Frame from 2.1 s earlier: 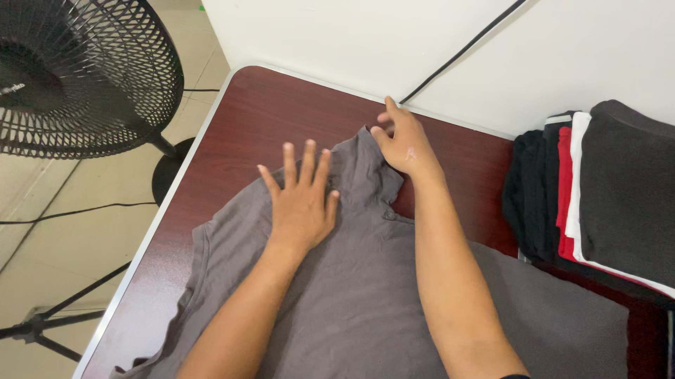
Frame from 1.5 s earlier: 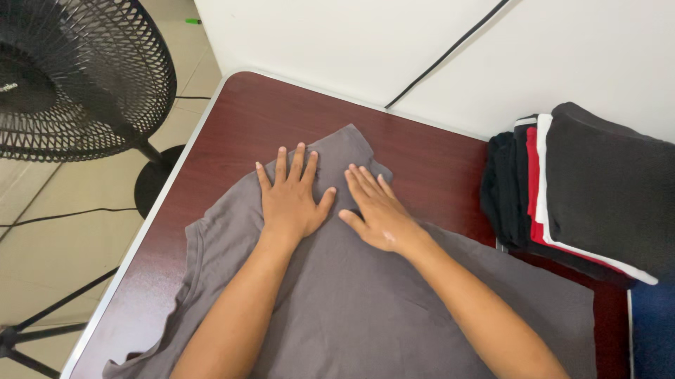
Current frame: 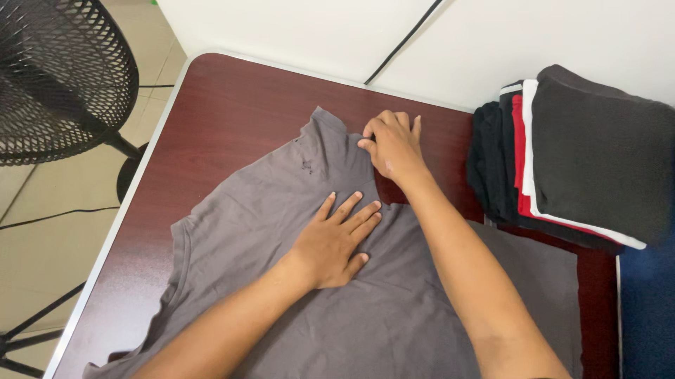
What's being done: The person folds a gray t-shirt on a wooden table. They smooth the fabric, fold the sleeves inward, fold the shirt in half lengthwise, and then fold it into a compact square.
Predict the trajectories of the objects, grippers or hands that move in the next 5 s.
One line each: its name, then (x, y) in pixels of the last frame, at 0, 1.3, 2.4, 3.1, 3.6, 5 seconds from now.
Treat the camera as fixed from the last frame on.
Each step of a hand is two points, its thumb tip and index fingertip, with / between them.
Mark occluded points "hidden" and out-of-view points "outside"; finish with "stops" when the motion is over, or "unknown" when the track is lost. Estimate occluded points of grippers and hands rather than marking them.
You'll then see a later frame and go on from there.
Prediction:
gray t-shirt: (343, 295) (333, 307) (359, 311) (367, 338) (354, 325) (347, 316)
left hand: (367, 258)/(376, 214) (328, 188)/(321, 148) (286, 179)/(256, 137) (419, 324)/(425, 271) (323, 289)/(312, 235) (339, 251)/(337, 204)
right hand: (360, 144)/(367, 138) (340, 200)/(339, 171) (531, 285)/(548, 248) (436, 317)/(441, 272) (517, 304)/(520, 267) (456, 279)/(469, 242)

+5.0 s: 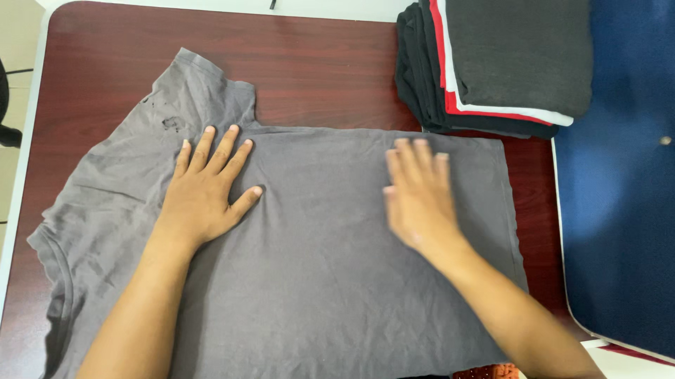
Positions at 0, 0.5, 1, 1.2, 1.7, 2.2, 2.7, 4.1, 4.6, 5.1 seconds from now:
gray t-shirt: (285, 253) (284, 248) (286, 247) (287, 245) (288, 238) (305, 246) (334, 246) (332, 237) (331, 236) (311, 245)
left hand: (260, 191)/(247, 142) (258, 191)/(247, 142) (259, 194)/(250, 145) (259, 194)/(250, 145) (261, 192)/(251, 142) (312, 175)/(303, 141) (450, 154)/(433, 155) (517, 169)/(505, 161) (509, 171)/(512, 152) (477, 174)/(482, 158)
right hand: (388, 192)/(395, 153) (376, 203)/(388, 151) (444, 198)/(463, 153) (445, 197)/(462, 155) (507, 159)/(520, 151) (505, 160)/(515, 157) (480, 185)/(483, 187) (481, 198)/(539, 151) (487, 192)/(524, 160) (516, 175)/(531, 157)

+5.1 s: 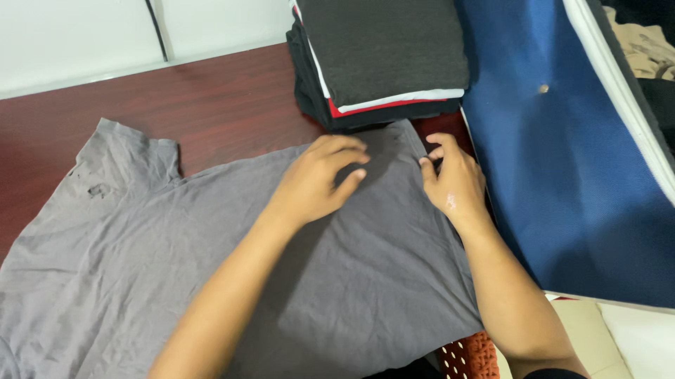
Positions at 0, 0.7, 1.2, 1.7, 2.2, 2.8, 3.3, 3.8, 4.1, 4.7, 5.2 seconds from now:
gray t-shirt: (243, 279) (231, 285) (227, 297) (238, 292) (235, 293) (229, 293) (225, 286) (236, 282) (234, 282) (230, 292) (227, 285)
left hand: (361, 175)/(363, 158) (145, 195)/(142, 186) (148, 204)/(142, 194) (152, 205)/(142, 189) (172, 210)/(139, 174) (171, 205)/(130, 170) (162, 201)/(123, 168) (134, 181)/(93, 158) (124, 179)/(84, 155) (117, 179)/(75, 156) (116, 182)/(73, 157)
right hand: (424, 160)/(433, 139) (411, 146)/(419, 119) (423, 152)/(424, 140) (442, 122)/(447, 115) (413, 132)/(416, 133) (409, 157)/(404, 133) (329, 192)/(324, 151) (385, 165)/(389, 126) (392, 160)/(401, 120) (402, 150)/(403, 124) (258, 227)/(243, 179)

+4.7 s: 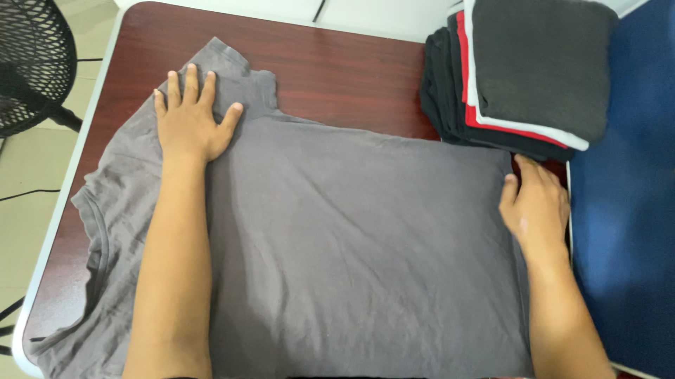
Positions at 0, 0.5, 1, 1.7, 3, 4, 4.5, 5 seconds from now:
gray t-shirt: (301, 247) (301, 240) (304, 242) (303, 242) (281, 233) (265, 230) (269, 232) (259, 231)
left hand: (240, 107)/(209, 72) (237, 109)/(207, 73) (228, 108)/(208, 76) (267, 199)/(258, 151) (205, 181)/(112, 120) (209, 176)/(128, 124) (211, 174)/(131, 123) (209, 170)/(128, 121)
right hand: (508, 175)/(518, 153) (353, 197)/(358, 149) (467, 187)/(485, 150) (463, 184)/(482, 148) (208, 187)/(180, 154) (182, 143)/(152, 111) (208, 82)/(188, 46) (222, 162)/(192, 122)

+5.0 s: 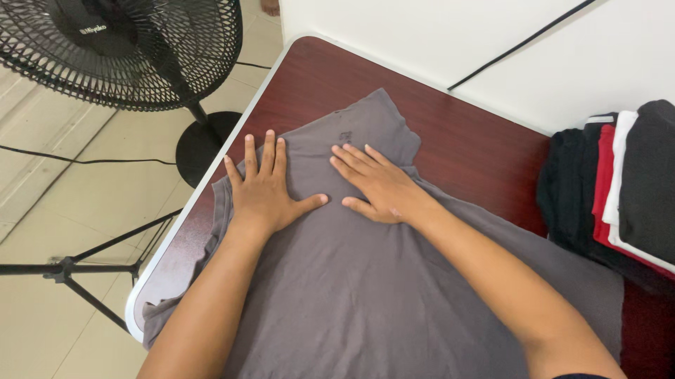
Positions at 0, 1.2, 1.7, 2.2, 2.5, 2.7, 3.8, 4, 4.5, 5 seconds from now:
gray t-shirt: (353, 279) (362, 287) (384, 291) (389, 296) (389, 294) (388, 298) (382, 280) (379, 279) (382, 282) (381, 290)
left hand: (328, 205)/(277, 140) (352, 237)/(346, 175) (344, 221)/(342, 169) (343, 220)/(339, 169) (348, 223)/(343, 168) (351, 225)/(343, 167) (353, 228)/(345, 168) (353, 228)/(346, 168) (352, 220)/(345, 167) (352, 215)/(344, 169)
right hand: (344, 203)/(332, 160) (377, 279)/(384, 224) (513, 299)/(532, 257) (523, 297)/(557, 259) (458, 233)/(476, 195) (411, 163)/(428, 125) (392, 115)/(406, 99) (392, 121)/(409, 113) (396, 127)/(400, 126) (372, 122)/(375, 98)

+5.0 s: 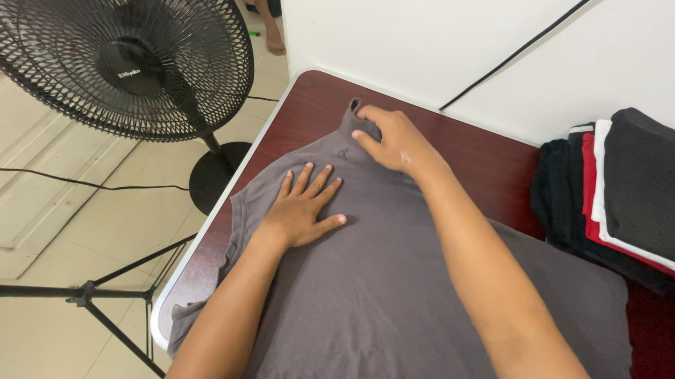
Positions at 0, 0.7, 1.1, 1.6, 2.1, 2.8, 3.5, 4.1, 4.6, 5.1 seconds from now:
gray t-shirt: (374, 290) (376, 301) (368, 309) (387, 331) (381, 359) (385, 340) (401, 282) (396, 278) (391, 280) (408, 282)
left hand: (345, 221)/(338, 181) (310, 184)/(306, 203) (292, 174)/(292, 193) (263, 151)/(286, 164) (174, 348)/(156, 364) (337, 279)/(320, 223) (349, 204)/(335, 163) (268, 158)/(258, 165) (303, 208)/(288, 196) (285, 249)/(289, 244)
right hand: (358, 136)/(361, 116) (353, 224)/(353, 199) (426, 241)/(424, 216) (564, 322)/(571, 307) outside (518, 357)/(513, 318) (538, 287)/(538, 265) (545, 286)/(546, 275) (555, 301)/(561, 288) (571, 366)/(580, 361)

